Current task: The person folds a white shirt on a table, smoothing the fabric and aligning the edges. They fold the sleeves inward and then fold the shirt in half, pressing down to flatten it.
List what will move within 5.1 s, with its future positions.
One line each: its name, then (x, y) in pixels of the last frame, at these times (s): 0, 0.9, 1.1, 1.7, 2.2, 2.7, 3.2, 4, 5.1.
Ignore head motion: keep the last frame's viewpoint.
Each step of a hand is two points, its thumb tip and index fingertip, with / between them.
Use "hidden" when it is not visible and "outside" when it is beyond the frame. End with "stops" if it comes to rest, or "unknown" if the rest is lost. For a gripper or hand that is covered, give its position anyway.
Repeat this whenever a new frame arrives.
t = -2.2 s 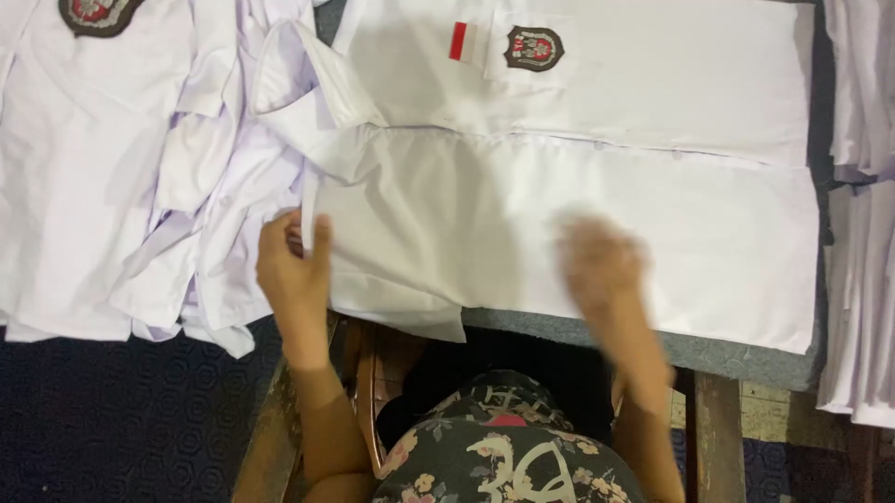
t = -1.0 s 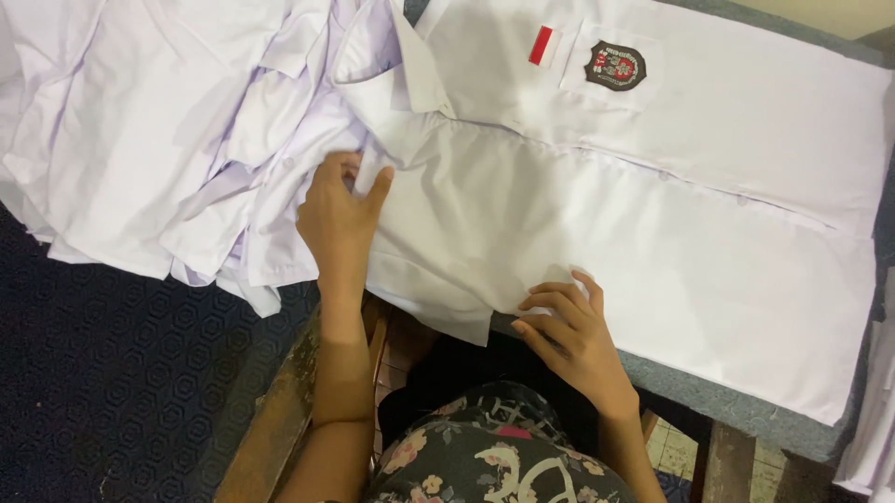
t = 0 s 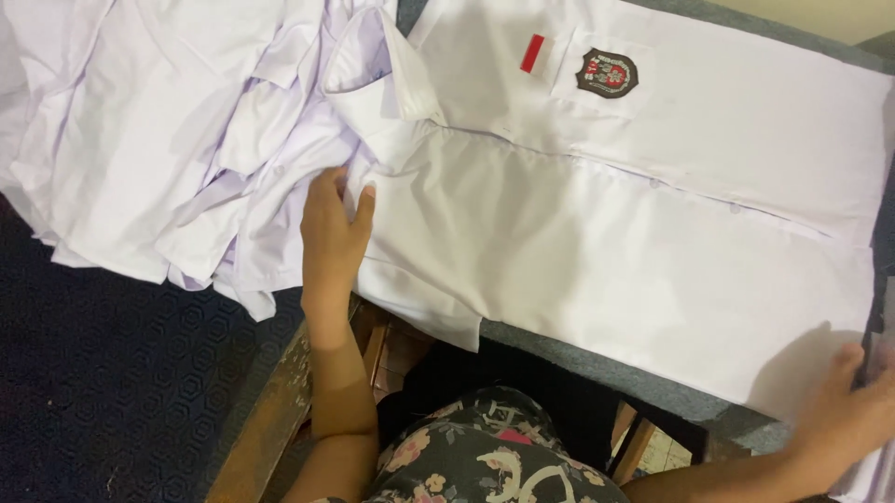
left hand: (368, 189)/(343, 169) (355, 180)/(354, 204) (358, 183)/(357, 214) (463, 182)/(454, 151) (558, 237)/(561, 188) (516, 251)/(536, 206) (401, 153)/(414, 124) (425, 186)/(435, 162) (448, 190)/(437, 146)
right hand: (859, 353)/(883, 342) (860, 325)/(856, 358) (859, 318)/(876, 342) (778, 275)/(813, 231) (577, 267)/(584, 227) (811, 311)/(828, 292) (498, 263)/(498, 222) (449, 241)/(443, 200) (878, 383)/outside

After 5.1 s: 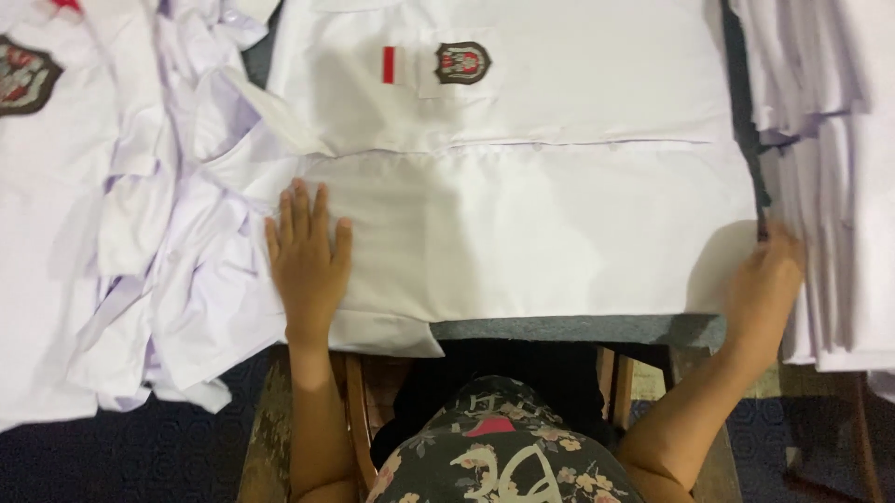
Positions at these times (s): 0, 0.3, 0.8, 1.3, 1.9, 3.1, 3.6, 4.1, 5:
left hand: (346, 222)/(322, 185) (346, 223)/(325, 185) (346, 222)/(325, 182) (346, 223)/(326, 186) (417, 246)/(412, 205) (391, 220)/(385, 182) (380, 204)/(368, 168) (381, 205)/(368, 168) (475, 147)/(472, 100)
right hand: (771, 258)/(772, 217) (779, 236)/(766, 240) (777, 247)/(769, 241) (744, 249)/(769, 243) (422, 278)/(423, 233) (488, 211)/(477, 181) (476, 211)/(480, 168) (653, 191)/(665, 162) (556, 115)/(551, 72)

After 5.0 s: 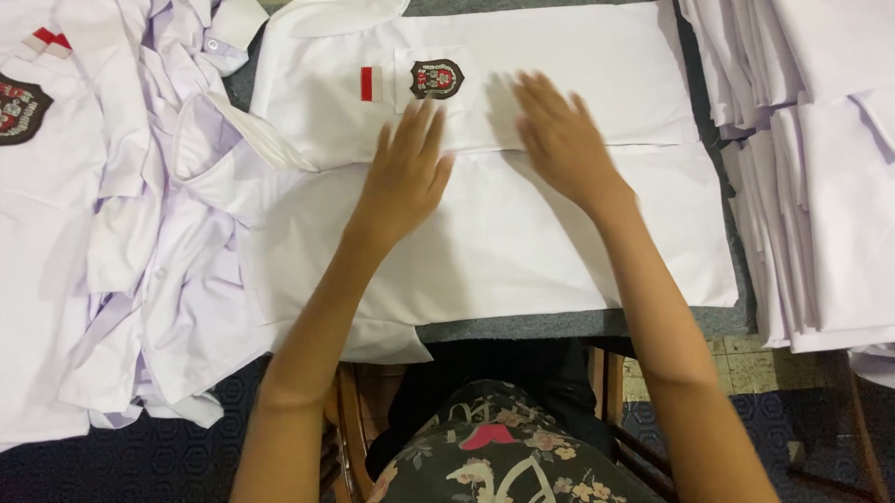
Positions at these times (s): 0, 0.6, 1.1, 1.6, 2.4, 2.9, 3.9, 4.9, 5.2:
left hand: (448, 156)/(443, 112) (481, 100)/(479, 65) (482, 99)/(479, 64) (499, 45)/(497, 12) (500, 49)/(499, 14) (491, 30)/(491, 5) (312, 55)/(310, 28) (262, 174)/(241, 144) (298, 171)/(260, 164)
right hand: (522, 123)/(515, 83) (536, 88)/(537, 55) (646, 72)/(660, 45) (511, 45)/(512, 15) (617, 27)/outside (466, 54)/(480, 11) (474, 40)/(479, 13) (309, 175)/(301, 148) (311, 159)/(314, 152)

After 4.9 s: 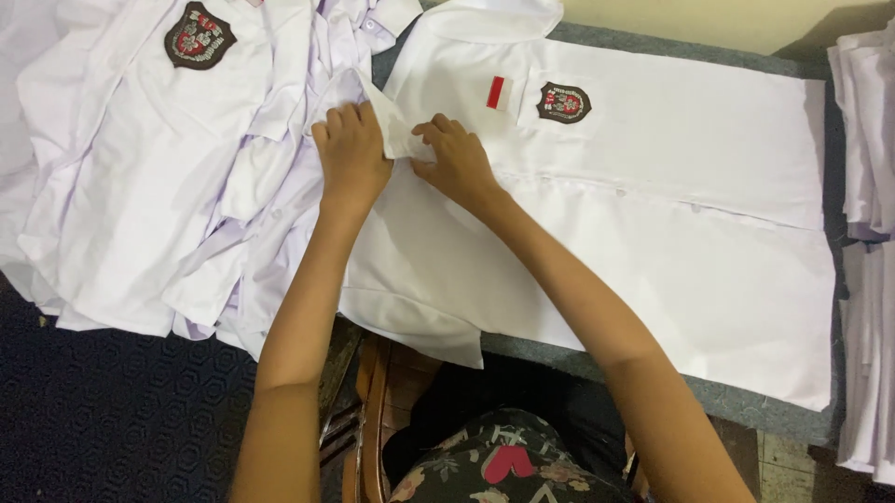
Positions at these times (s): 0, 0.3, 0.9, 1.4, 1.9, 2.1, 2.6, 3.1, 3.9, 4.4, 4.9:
left hand: (376, 151)/(368, 120) (409, 157)/(377, 142) (416, 152)/(398, 154) (413, 153)/(404, 155) (417, 143)/(405, 158) (417, 143)/(405, 157) (387, 130)/(376, 115) (390, 125)/(385, 124) stops
right hand: (415, 163)/(415, 137) (422, 149)/(426, 143) (433, 145)/(440, 149) (436, 148)/(433, 153) (429, 145)/(429, 147) (418, 152)/(426, 152) (412, 156)/(430, 150) (426, 157)/(424, 150) (427, 157)/(421, 152) (432, 153)/(428, 156) (424, 151)/(427, 148)

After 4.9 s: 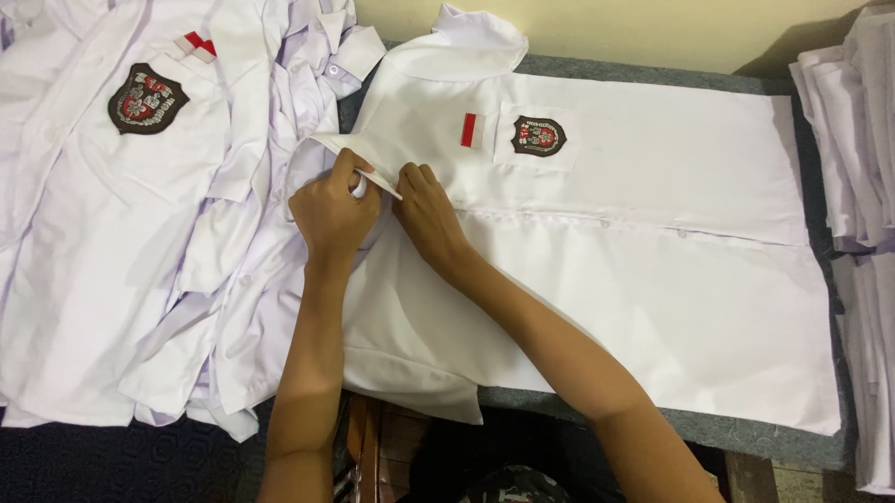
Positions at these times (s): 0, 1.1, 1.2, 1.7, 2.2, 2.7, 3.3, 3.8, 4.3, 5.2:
left hand: (360, 175)/(362, 177) (340, 185)/(350, 180) (334, 186)/(352, 181) (353, 199)/(351, 178) (347, 207)/(362, 183) (344, 204)/(359, 181) (388, 181)/(364, 126) (455, 164)/(441, 128) (455, 165)/(442, 132) (442, 190)/(442, 192)
right hand: (400, 197)/(403, 193) (401, 199)/(394, 184) (394, 201)/(390, 193) (394, 199)/(393, 193) (433, 227)/(426, 193) (628, 223)/(620, 195) (676, 188)/(673, 171) (460, 154)/(461, 144) (466, 141)/(466, 140) (544, 91)/(537, 68)

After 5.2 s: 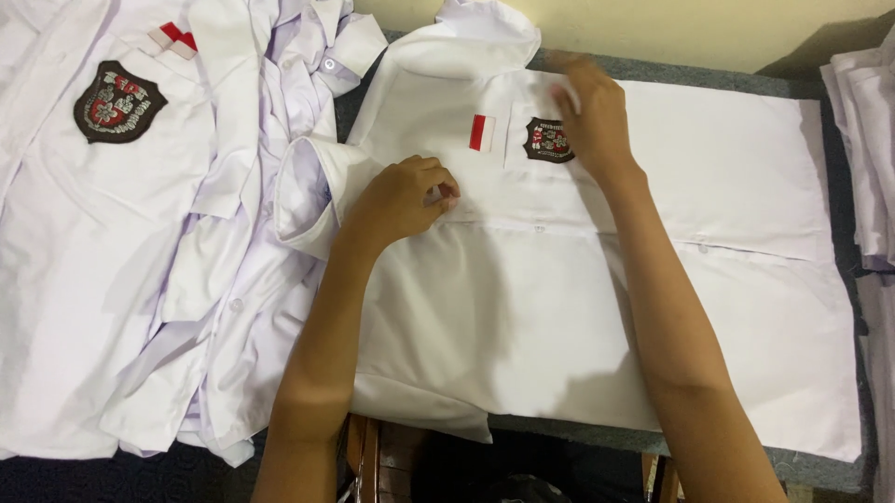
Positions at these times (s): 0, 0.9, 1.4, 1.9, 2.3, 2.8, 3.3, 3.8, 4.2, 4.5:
left hand: (449, 200)/(448, 202) (461, 207)/(463, 212) (467, 205)/(464, 209) (468, 199)/(464, 210) (463, 198)/(463, 208) (467, 198)/(461, 208) (467, 202)/(461, 208) (470, 224)/(466, 208) stops
right hand: (560, 91)/(554, 66) (482, 231)/(486, 219) (473, 224)/(479, 219) (471, 225)/(481, 220) (472, 225)/(488, 219) (471, 220)/(487, 221) (475, 216)/(484, 219) (476, 218)/(481, 211) stops

